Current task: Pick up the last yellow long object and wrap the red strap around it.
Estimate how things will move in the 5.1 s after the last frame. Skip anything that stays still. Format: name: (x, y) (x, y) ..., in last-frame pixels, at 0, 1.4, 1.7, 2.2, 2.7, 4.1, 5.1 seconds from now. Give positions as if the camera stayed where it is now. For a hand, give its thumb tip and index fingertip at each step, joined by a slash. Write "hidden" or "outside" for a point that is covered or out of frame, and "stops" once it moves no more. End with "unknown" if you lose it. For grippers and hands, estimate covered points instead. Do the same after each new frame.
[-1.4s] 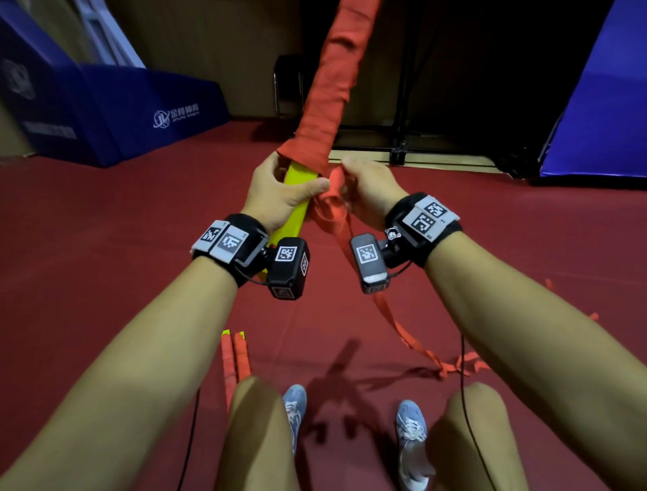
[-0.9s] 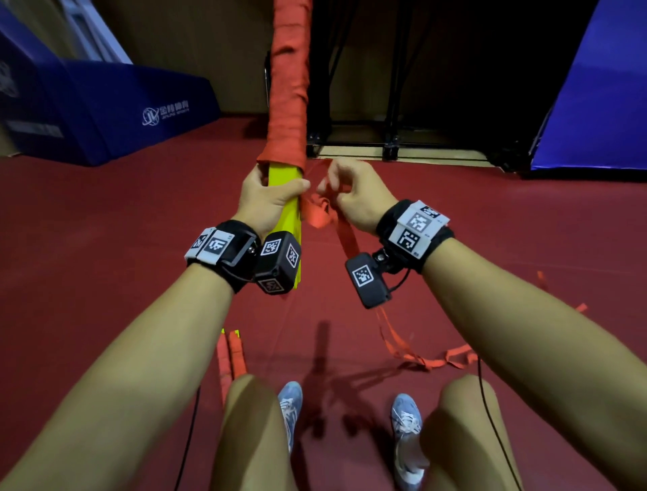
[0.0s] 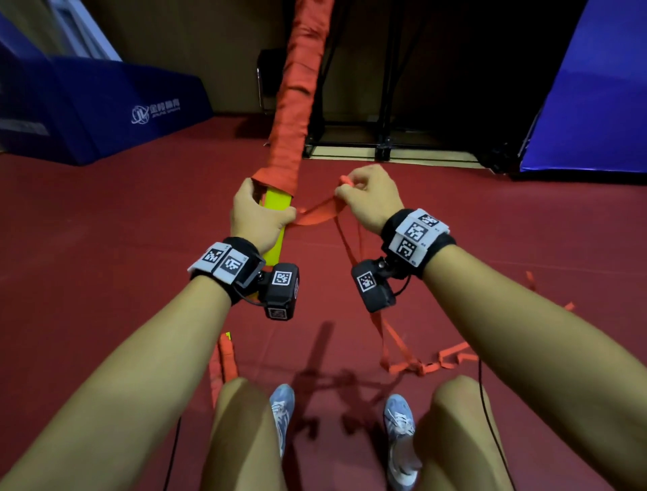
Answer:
long yellow slat bundle partly wrapped in red: (291, 127) (251, 153) (233, 140) (240, 154) (306, 115) (246, 120) (345, 117)
long red strap: (344, 208) (365, 208) (358, 205) (363, 283) (332, 292) (345, 250) (338, 258)
left hand: (299, 207)/(276, 193) (275, 209)/(242, 200) (251, 202)/(216, 191) (252, 217)/(226, 209) (304, 190)/(281, 176) (260, 199)/(236, 187) (325, 223)/(313, 194)
right hand: (341, 186)/(340, 197) (454, 160)/(439, 169) (485, 155)/(456, 181) (438, 240)/(444, 265) (337, 271)/(341, 243) (359, 237)/(354, 246) (331, 237)/(321, 217)

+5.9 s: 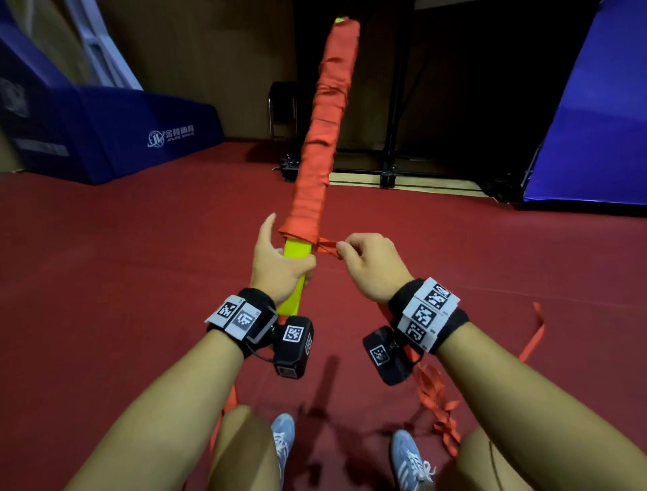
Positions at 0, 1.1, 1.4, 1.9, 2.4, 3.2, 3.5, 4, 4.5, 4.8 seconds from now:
long yellow slat bundle partly wrapped in red: (316, 164) (370, 173) (389, 185) (350, 160) (353, 147) (371, 150) (348, 146) (295, 148) (117, 132) (131, 129)
long red strap: (382, 307) (385, 345) (381, 314) (398, 324) (397, 334) (411, 325) (406, 329) (354, 317) (269, 307) (261, 317)
left hand: (312, 260)/(280, 216) (321, 279)/(307, 214) (335, 272)/(326, 256) (328, 254)/(319, 257) (333, 235)/(315, 218) (337, 236)/(322, 229) (331, 221)/(312, 213) (277, 240)/(268, 232) (174, 241)/(169, 242) (173, 235)/(157, 243)
right hand: (338, 242)/(345, 264) (313, 212)/(332, 246) (324, 237)/(341, 249) (312, 211)/(337, 234) (303, 193)/(327, 215) (330, 212)/(355, 213) (326, 202)/(342, 210) (253, 197)/(283, 207) (129, 203)/(171, 202) (140, 211)/(180, 202)

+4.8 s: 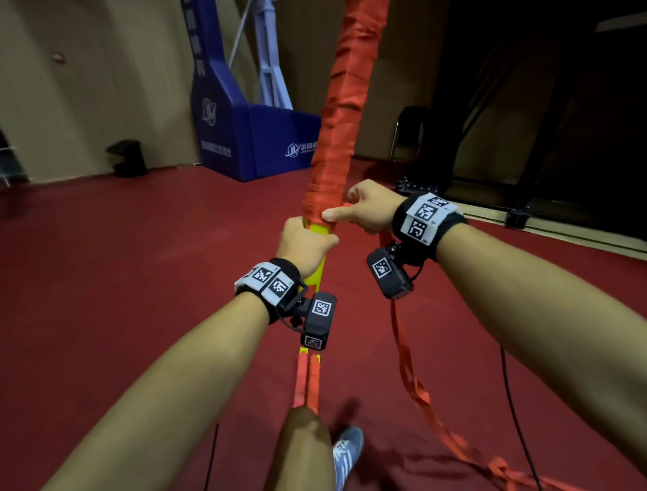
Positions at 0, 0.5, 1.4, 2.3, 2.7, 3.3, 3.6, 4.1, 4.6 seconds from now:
long yellow slat bundle partly wrapped in red: (335, 152) (446, 141) (603, 157) (553, 165) (535, 162) (529, 184) (497, 186) (523, 200) (485, 197)
long red strap: (398, 329) (482, 338) (580, 382) (593, 391) (607, 398) (550, 394) (557, 401) (543, 396) (534, 384)
left hand: (339, 238)/(325, 243) (417, 233)/(405, 234) (524, 244)/(505, 224) (502, 256)/(491, 256) (503, 241)/(489, 234) (486, 286)/(479, 280) (474, 268)/(471, 268) (488, 288)/(479, 273) (468, 279)/(462, 281)
right hand: (322, 215)/(353, 213) (420, 208)/(440, 209) (512, 193)/(521, 222) (499, 223)/(536, 241) (478, 216)/(507, 243) (484, 244)/(501, 246) (469, 244)/(495, 263) (465, 256)/(474, 249) (451, 252)/(480, 260)

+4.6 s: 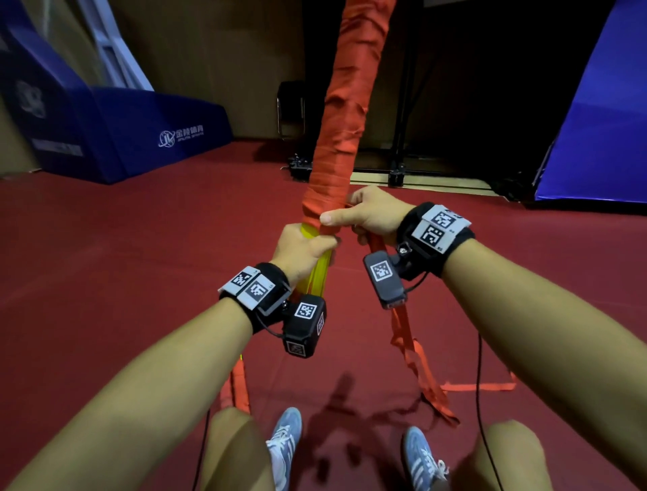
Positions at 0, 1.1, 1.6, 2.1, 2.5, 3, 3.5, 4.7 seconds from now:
long yellow slat bundle partly wrapped in red: (335, 160) (333, 167) (340, 172) (326, 171) (332, 173) (329, 168) (326, 156) (349, 187)
long red strap: (401, 322) (388, 336) (390, 341) (406, 334) (388, 343) (399, 322) (401, 316) (411, 358)
left hand: (338, 242)/(334, 246) (323, 262)/(319, 248) (339, 249)/(309, 230) (327, 255)/(324, 251) (328, 244)/(310, 223) (333, 251)/(333, 249) (338, 227)/(327, 223) (342, 267)/(335, 259)
right hand: (314, 219)/(342, 222) (315, 217)/(338, 231) (313, 217)/(327, 233) (305, 226)/(334, 242) (291, 212)/(318, 234) (301, 218)/(330, 230) (302, 203)/(331, 212) (317, 235)/(342, 258)

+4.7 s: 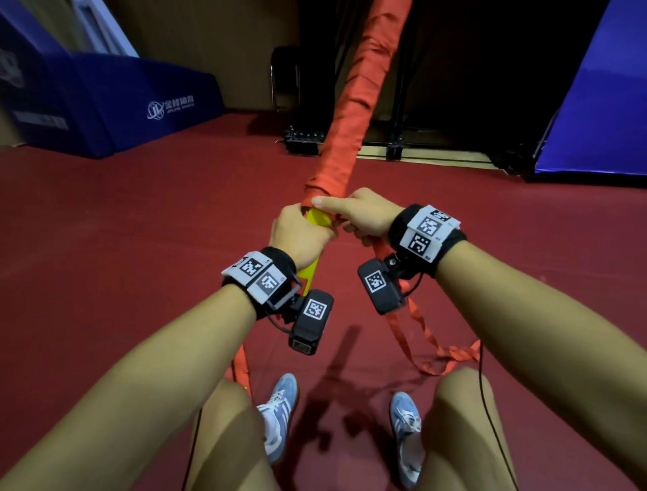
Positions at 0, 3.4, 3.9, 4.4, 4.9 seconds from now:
long yellow slat bundle partly wrapped in red: (342, 147) (342, 280) (346, 275) (345, 272) (338, 272)
long red strap: (402, 319) (384, 302) (358, 314) (357, 306) (359, 296)
left hand: (335, 231)/(328, 224) (347, 312)/(344, 318) unknown
right hand: (308, 197)/(335, 222) (335, 288)/(347, 309) (334, 280)/(342, 297) (337, 275)/(344, 296) (357, 292)/(360, 300)

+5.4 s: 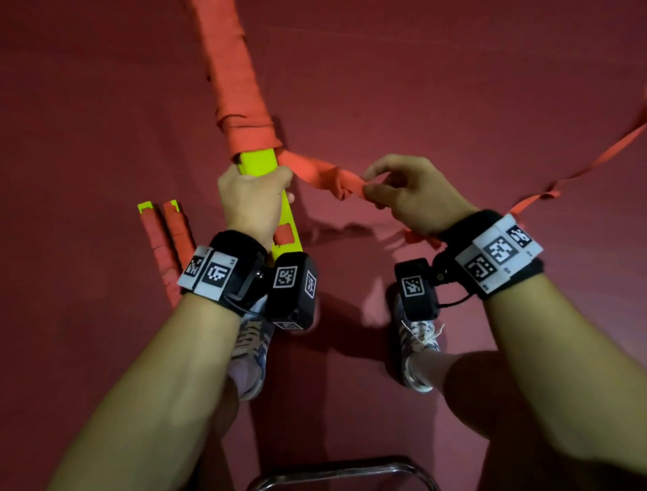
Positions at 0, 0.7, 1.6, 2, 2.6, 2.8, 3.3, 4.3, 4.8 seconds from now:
long yellow slat bundle partly wrapped in red: (246, 116) (225, 111) (226, 122) (251, 98) hidden hidden hidden hidden hidden
long red strap: (354, 185) (339, 198) (369, 165) (393, 200) (462, 236) hidden hidden hidden hidden
left hand: (285, 176)/(282, 174) (280, 168)/(275, 167) (274, 189)/(269, 183) (286, 197)/(273, 188) unknown
right hand: (365, 190)/(366, 190) (329, 208)/(327, 192) (388, 149)/(396, 155) (400, 186)/(402, 163) (426, 217)/(511, 165) unknown

